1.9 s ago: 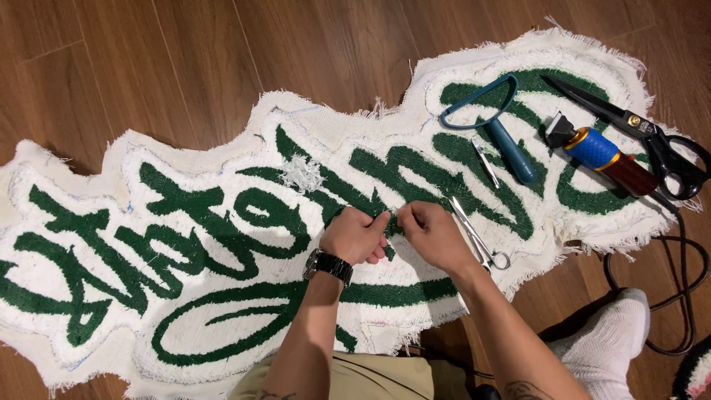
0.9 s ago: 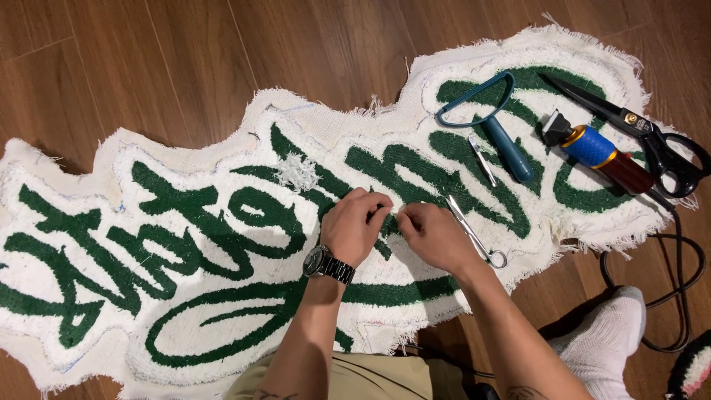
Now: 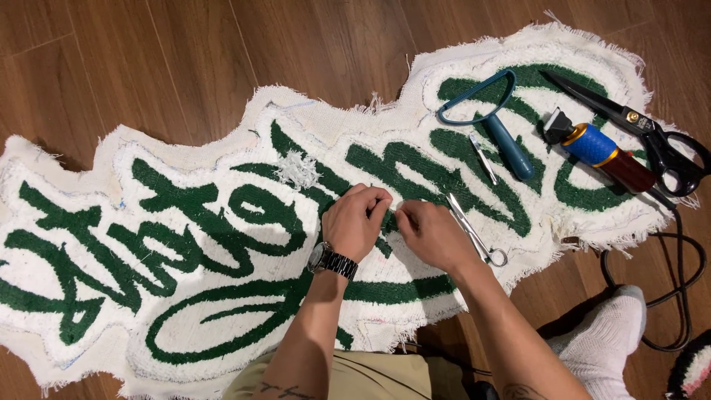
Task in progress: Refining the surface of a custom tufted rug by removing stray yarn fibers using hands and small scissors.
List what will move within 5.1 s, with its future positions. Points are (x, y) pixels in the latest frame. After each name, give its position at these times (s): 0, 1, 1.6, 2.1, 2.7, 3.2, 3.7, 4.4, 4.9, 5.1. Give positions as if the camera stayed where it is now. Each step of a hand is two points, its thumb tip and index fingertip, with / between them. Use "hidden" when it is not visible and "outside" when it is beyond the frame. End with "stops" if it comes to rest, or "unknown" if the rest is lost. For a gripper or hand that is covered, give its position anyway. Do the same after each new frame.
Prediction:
small white yarn strand: hidden hidden (393, 207) hidden hidden (390, 209) (379, 200) (362, 188) hidden hidden
left hand: (385, 201)/(385, 204) (385, 198)/(386, 200) (388, 207)/(389, 204) (381, 204)/(380, 210) (375, 201)/(379, 207) (382, 206)/(381, 207) (362, 203)/(362, 207) (364, 195)/(360, 184) (383, 210)/(384, 209) (382, 204)/(382, 208)

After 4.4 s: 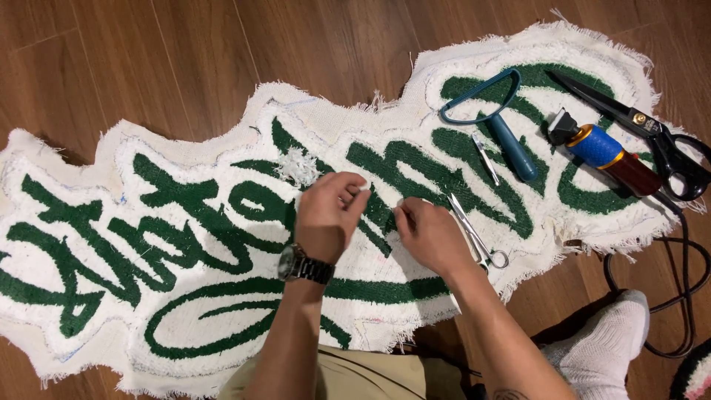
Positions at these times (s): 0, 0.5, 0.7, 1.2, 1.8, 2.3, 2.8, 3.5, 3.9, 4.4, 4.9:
left hand: (366, 194)/(363, 183) (385, 209)/(386, 209) (385, 204)/(384, 208) (383, 208)/(383, 207) (384, 212)/(385, 207) (387, 213)/(386, 208) (387, 204)/(387, 209) (385, 199)/(386, 207) (384, 204)/(383, 212) (366, 211)/(369, 204) (384, 221)/(381, 205)

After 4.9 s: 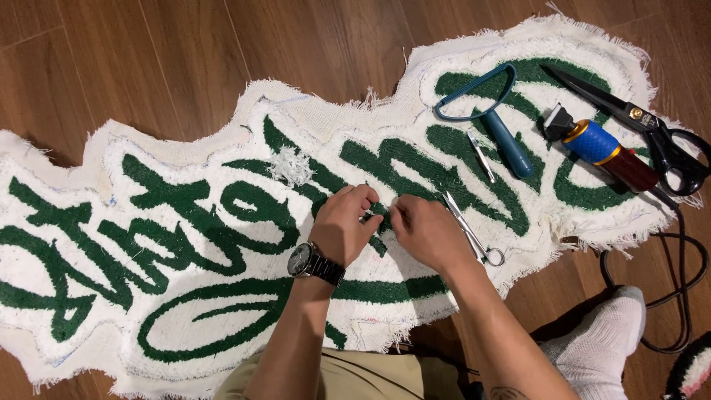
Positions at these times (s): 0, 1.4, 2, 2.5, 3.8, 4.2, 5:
left hand: (377, 220)/(373, 204) (368, 201)/(369, 205) (375, 207)/(379, 201) (377, 205)/(376, 205) (385, 212)/(380, 194) (373, 205)/(373, 200) (372, 203)/(371, 201)

